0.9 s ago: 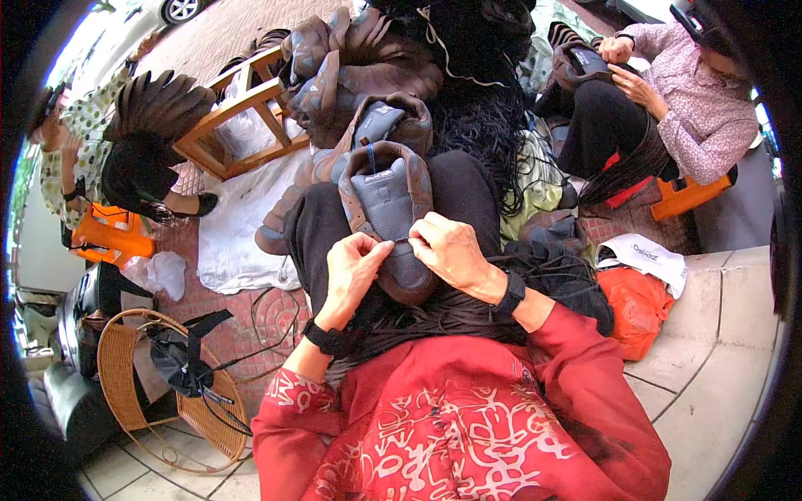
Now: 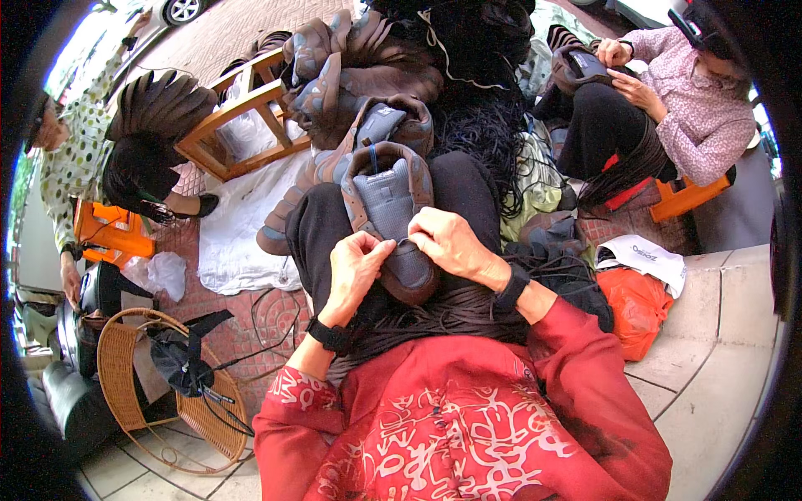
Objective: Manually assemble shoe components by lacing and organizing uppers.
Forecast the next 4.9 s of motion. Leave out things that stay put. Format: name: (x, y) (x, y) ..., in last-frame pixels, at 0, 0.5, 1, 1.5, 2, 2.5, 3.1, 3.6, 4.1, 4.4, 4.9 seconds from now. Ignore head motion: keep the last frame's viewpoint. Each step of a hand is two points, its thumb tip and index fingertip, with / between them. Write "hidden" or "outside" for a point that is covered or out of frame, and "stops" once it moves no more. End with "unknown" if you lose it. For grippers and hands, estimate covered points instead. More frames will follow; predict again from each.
dark brown shoelace: (401, 242) (404, 242) (405, 240) (404, 242) (401, 246) (404, 245) (401, 245) (397, 245) (397, 244) (401, 244) (359, 245)
left hand: (392, 242)/(383, 253) (396, 246)/(382, 255) (395, 245)/(383, 255) (394, 243)/(384, 253) (392, 254)/(383, 254) (398, 251)/(397, 237) (398, 251)/(398, 236) (387, 257)/(384, 250) (386, 255)/(382, 250) (396, 247)/(392, 239) (261, 268)/(259, 269)

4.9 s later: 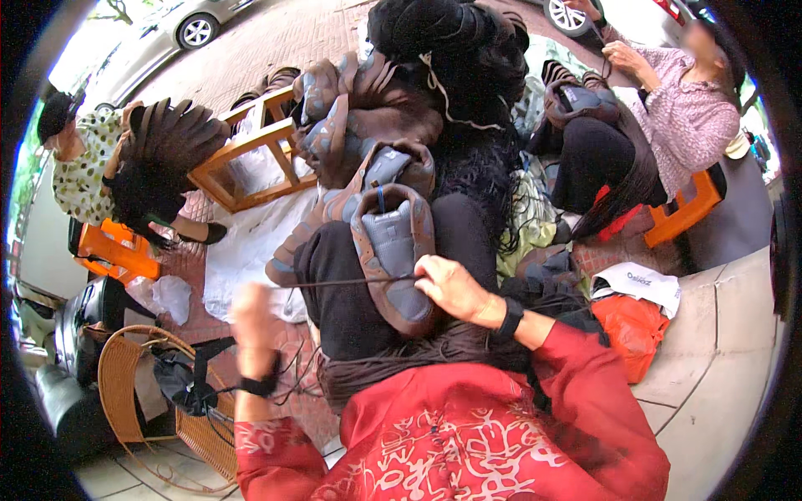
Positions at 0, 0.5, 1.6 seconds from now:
brown and grey shoe upper: (396, 258) (391, 257) (372, 259)
dark brown shoelace: (357, 282) (392, 281) (468, 278)
left hand: (265, 302)/(263, 303) (370, 280)/(363, 270) (157, 420)/(157, 419)
right hand: (412, 286)/(415, 276) (414, 281)/(420, 274) (653, 269)/(653, 274)

